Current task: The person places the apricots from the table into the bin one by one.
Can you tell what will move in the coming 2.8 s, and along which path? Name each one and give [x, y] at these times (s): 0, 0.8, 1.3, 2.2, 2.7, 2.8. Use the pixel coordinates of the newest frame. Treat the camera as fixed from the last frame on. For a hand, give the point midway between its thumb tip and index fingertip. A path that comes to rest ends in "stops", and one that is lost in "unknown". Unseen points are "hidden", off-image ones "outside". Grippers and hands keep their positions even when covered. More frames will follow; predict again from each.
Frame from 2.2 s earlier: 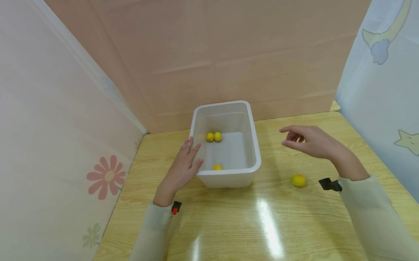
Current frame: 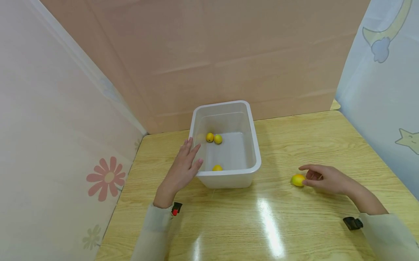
yellow apricot: [299, 181] [298, 180] [297, 176] [294, 156] [288, 144] [286, 141]
right hand: [307, 178] [305, 182] [304, 179] [301, 160] [294, 146] [293, 144]

